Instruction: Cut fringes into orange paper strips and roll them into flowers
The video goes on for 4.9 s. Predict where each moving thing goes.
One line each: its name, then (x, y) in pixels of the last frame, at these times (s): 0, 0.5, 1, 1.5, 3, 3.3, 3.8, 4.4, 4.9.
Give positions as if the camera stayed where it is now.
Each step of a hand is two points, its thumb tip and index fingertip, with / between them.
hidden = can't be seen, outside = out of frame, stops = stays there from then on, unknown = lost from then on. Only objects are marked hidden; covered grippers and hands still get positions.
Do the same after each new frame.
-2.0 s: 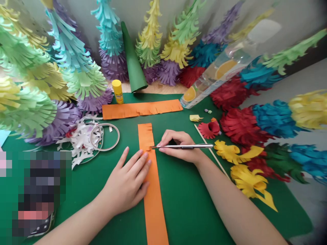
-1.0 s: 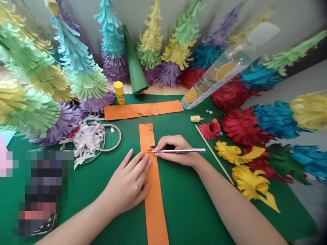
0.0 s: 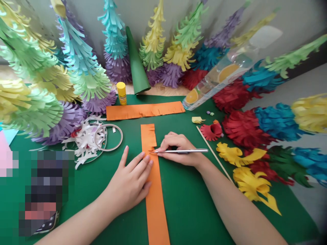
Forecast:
silver craft knife: (179, 152) (186, 150) (188, 149) (187, 149) (179, 156) (179, 157) (183, 156) (190, 153) (189, 152)
right hand: (157, 154)/(159, 154) (161, 152)/(166, 154) (165, 151)/(173, 154) (163, 151)/(167, 152) (157, 157)/(159, 158) (156, 157)/(159, 158) (160, 156)/(163, 157) (165, 155)/(169, 157) (165, 155)/(168, 155)

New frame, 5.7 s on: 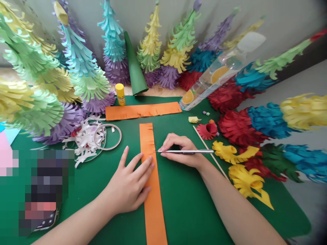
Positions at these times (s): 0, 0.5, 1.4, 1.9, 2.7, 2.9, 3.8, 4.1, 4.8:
silver craft knife: (184, 152) (178, 155) (178, 158) (178, 156) (187, 153) (188, 152) (181, 153) (183, 152) (177, 154)
right hand: (161, 153)/(163, 153) (157, 158)/(157, 156) (155, 157)/(159, 159) (156, 157)/(160, 158) (164, 155)/(169, 157) (165, 155)/(170, 156) (160, 155)/(162, 154) (160, 154)/(162, 153) (157, 157)/(157, 155)

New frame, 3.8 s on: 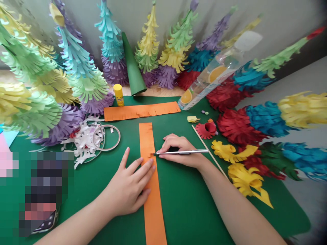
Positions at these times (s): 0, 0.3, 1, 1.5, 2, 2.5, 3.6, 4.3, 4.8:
left hand: (151, 187)/(157, 166) (153, 193)/(157, 167) (152, 190)/(153, 167) (151, 186)/(153, 167) (150, 185)/(153, 167) (149, 185)/(153, 169) (149, 185)/(153, 169) (148, 183)/(156, 167) (154, 195)/(158, 168)
right hand: (159, 156)/(161, 155) (159, 154)/(161, 153) (156, 157)/(156, 156) (155, 158)/(154, 156) (154, 158)/(154, 155) (154, 158)/(156, 158) (160, 156)/(165, 158) (160, 154)/(163, 155) (158, 156)/(161, 155)

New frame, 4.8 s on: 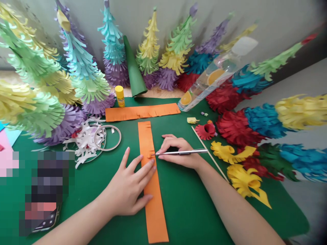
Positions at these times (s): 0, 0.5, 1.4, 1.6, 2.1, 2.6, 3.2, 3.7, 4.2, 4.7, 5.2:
silver craft knife: (179, 152) (179, 153) (176, 155) (176, 155) (177, 157) (177, 156) (181, 155) (187, 154) (184, 150) (180, 153) (179, 155)
orange paper strip: (152, 178) (152, 172) (152, 172) (152, 172) (151, 172) (152, 172) (152, 172) (152, 172) (151, 172) (152, 172) (151, 166)
left hand: (154, 195)/(158, 168) (154, 186)/(155, 166) (151, 187)/(156, 166) (151, 186)/(156, 166) (152, 186)/(156, 166) (152, 186)/(156, 166) (152, 185)/(156, 167) (152, 185)/(156, 167) (151, 185)/(156, 167) (152, 189)/(156, 166) (153, 188)/(155, 167)
right hand: (158, 156)/(161, 155) (158, 155)/(161, 153) (156, 157)/(157, 156) (155, 156)/(157, 156) (156, 156)/(157, 158) (156, 157)/(157, 157) (159, 156)/(160, 157) (166, 156)/(167, 157) (163, 155)/(166, 153) (160, 155)/(162, 154) (158, 156)/(159, 155)

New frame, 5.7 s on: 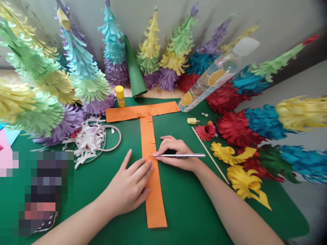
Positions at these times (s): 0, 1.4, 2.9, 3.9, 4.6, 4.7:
silver craft knife: (177, 156) (183, 155) (183, 152) (181, 152) (181, 155) (182, 155)

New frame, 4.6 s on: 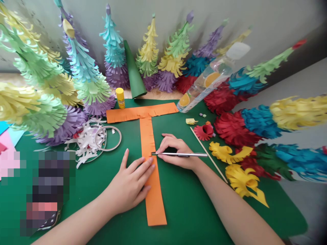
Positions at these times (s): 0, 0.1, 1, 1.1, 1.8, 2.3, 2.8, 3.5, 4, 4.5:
silver craft knife: (179, 154) (180, 154) (184, 148) (184, 148) (179, 156) (176, 156) (176, 158) (178, 157) (184, 156) (186, 155)
left hand: (151, 185)/(157, 165) (151, 185)/(156, 166) (147, 182)/(153, 165) (148, 182)/(153, 166) (151, 182)/(155, 168) (154, 190)/(154, 168) (155, 190)/(156, 169) (155, 190)/(156, 168) (154, 190)/(157, 169) (155, 194)/(157, 170)
right hand: (158, 154)/(160, 154) (158, 154)/(160, 154) (161, 151)/(165, 149) (162, 150)/(165, 149) (157, 158)/(160, 157) (155, 159)/(158, 159) (155, 160)/(157, 161) (157, 159)/(159, 160) (162, 157)/(167, 161) (164, 157)/(170, 159)

